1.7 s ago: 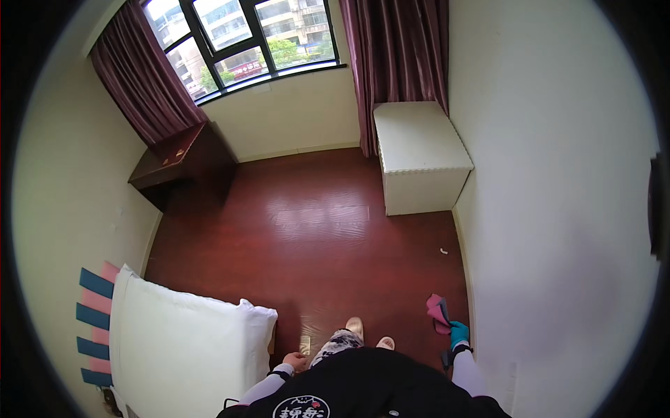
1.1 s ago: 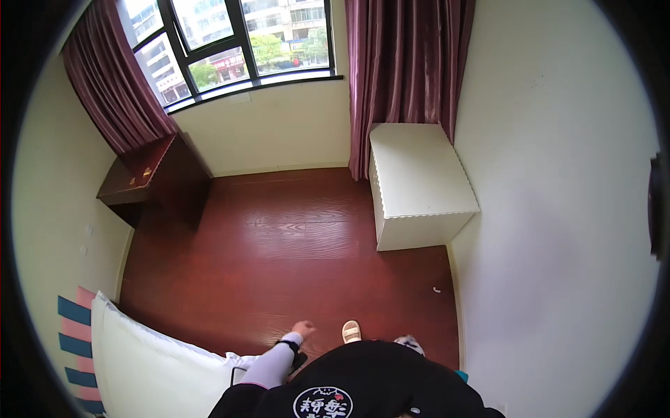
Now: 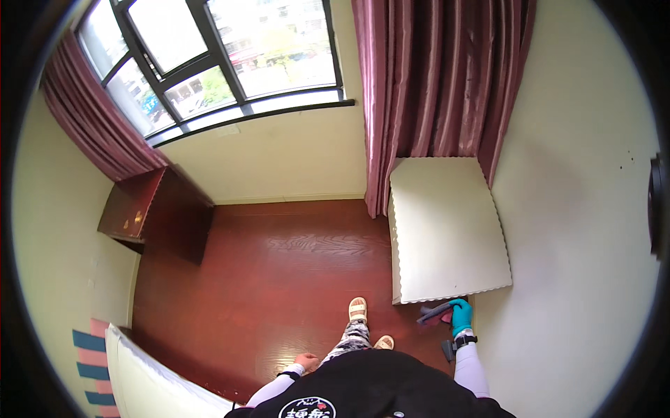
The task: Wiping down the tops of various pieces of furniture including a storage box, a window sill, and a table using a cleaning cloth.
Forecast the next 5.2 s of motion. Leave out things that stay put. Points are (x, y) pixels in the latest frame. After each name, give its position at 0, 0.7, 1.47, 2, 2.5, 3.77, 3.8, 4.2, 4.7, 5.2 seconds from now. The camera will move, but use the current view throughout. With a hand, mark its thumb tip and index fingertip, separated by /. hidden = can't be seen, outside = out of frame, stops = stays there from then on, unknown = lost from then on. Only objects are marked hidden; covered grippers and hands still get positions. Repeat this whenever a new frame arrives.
gray and pink cleaning cloth: (435, 312) (439, 261) (414, 280) (455, 273) (405, 278) (400, 211) (397, 219) (489, 216) (427, 185) (394, 179)
left hand: (319, 360)/(317, 359) (345, 278)/(345, 277) (359, 288)/(352, 282) (398, 240)/(387, 227) (393, 241)/(384, 228) (394, 241)/(386, 229) (393, 241)/(385, 229) (391, 242)/(382, 230) (397, 246)/(389, 233) (396, 251)/(388, 238)
right hand: (454, 307)/(449, 304) (456, 288)/(451, 286) (431, 274)/(436, 262) (462, 266)/(462, 269) (403, 289)/(403, 283) (415, 225)/(415, 222) (401, 222)/(398, 221) (484, 225)/(491, 224) (434, 185)/(432, 183) (390, 185)/(392, 186)

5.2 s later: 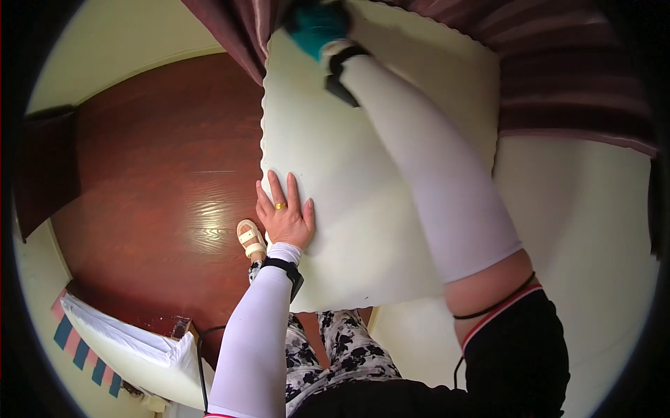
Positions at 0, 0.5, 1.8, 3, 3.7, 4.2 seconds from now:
gray and pink cleaning cloth: (309, 15) (492, 56) (385, 114) (333, 235) (291, 161) (275, 227)
left hand: (307, 202)/(289, 175) (316, 199)/(300, 171) (300, 188)/(285, 162) (370, 257)/(369, 229) (268, 192)/(278, 162) (252, 231)/(251, 206)
right hand: (296, 27)/(302, 28) (477, 55)/(474, 49) (398, 113)/(397, 105) (361, 94)/(380, 70) (363, 104)/(383, 79) (360, 100)/(380, 74)

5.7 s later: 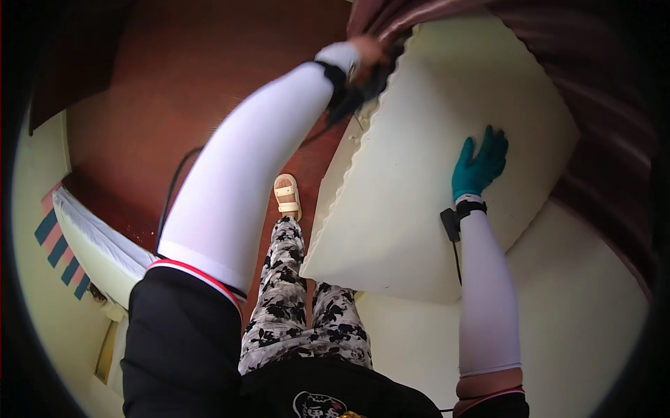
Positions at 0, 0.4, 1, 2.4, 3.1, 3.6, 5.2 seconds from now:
gray and pink cleaning cloth: (375, 71) (395, 2) hidden (449, 257) (489, 135) (381, 314) hidden
left hand: (370, 68)/(385, 65) (390, 12)/outside (390, 36)/(403, 23) (343, 215)/(362, 166) (338, 231)/(341, 165) (372, 227)/(399, 179) (151, 191)/(153, 184)
right hand: (469, 140)/(491, 126) (454, 132)/(478, 118) (459, 126)/(482, 113) (442, 267)/(452, 265) (484, 147)/(485, 139) (398, 314)/(403, 305) (326, 160)/(332, 154)

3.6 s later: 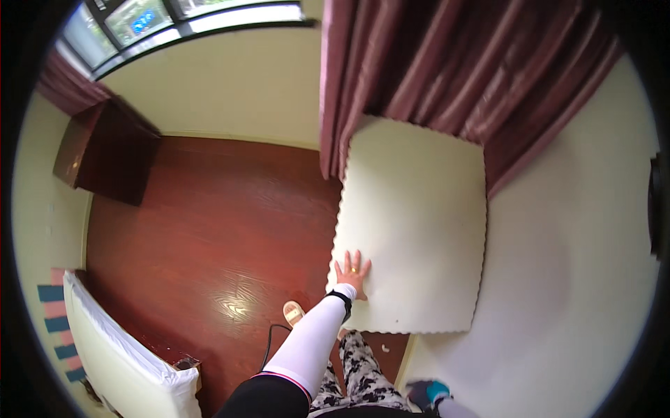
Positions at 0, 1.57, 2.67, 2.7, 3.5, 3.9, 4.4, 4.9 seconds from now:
gray and pink cleaning cloth: (421, 393) hidden (306, 28) (309, 29) (281, 10) (224, 29) (262, 16) (270, 29)
left hand: (380, 299)/(385, 259) (200, 294)/(199, 291) (180, 45)/(174, 39) (181, 44)/(175, 38) stops
right hand: (437, 385)/(438, 377) (337, 264)/(340, 261) (304, 27)/(316, 23) (304, 31)/(316, 25) (271, 22)/(272, 14) (209, 46)/(213, 40) (248, 31)/(258, 23) (269, 35)/(272, 27)

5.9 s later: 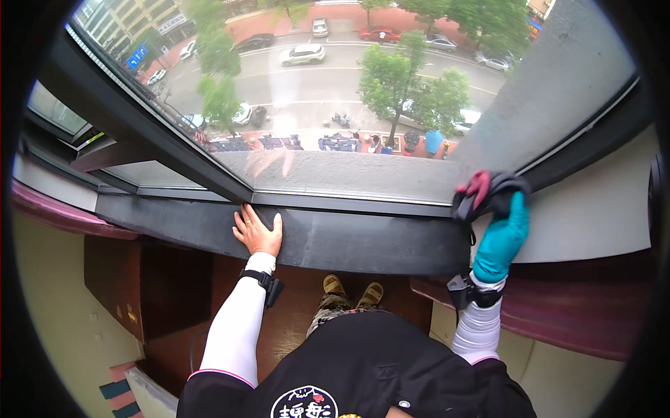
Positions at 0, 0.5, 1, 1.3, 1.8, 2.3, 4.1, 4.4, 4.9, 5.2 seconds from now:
gray and pink cleaning cloth: (488, 194) (434, 211) (507, 162) (415, 217) (404, 237) (414, 267) (358, 178) (245, 75) (371, 197) (426, 88)
right hand: (515, 198)/(509, 185) (447, 212)/(445, 207) (479, 169)/(501, 155) (430, 226)/(436, 221) (442, 241)/(448, 230) (457, 235)/(458, 226) (447, 234)/(449, 237) stops

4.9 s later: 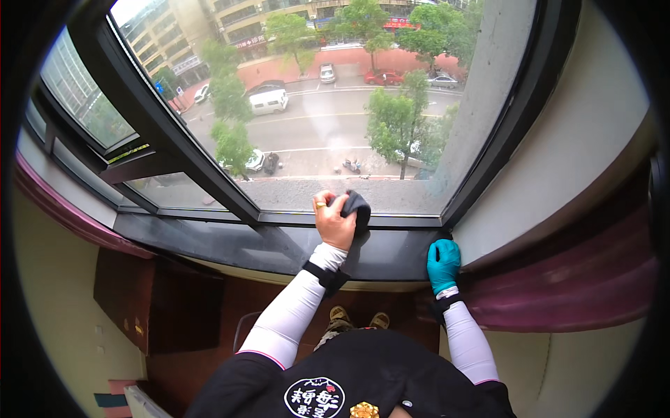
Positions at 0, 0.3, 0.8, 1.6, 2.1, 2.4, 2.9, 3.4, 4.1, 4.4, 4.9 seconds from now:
gray and pink cleaning cloth: (356, 209) (355, 105) (402, 195) (416, 202) (245, 135) (193, 105) (252, 216) (251, 226) (357, 239) (243, 239) (360, 274)
left hand: (352, 207)/(346, 195) (346, 92)/(318, 81) (400, 218)/(424, 209) (401, 221)/(419, 215) (245, 145)/(240, 124) (207, 107)/(175, 104) (250, 217)/(239, 213) (241, 230)/(239, 225) (352, 248)/(359, 240) (242, 247)/(237, 240) (351, 291)/(353, 283)

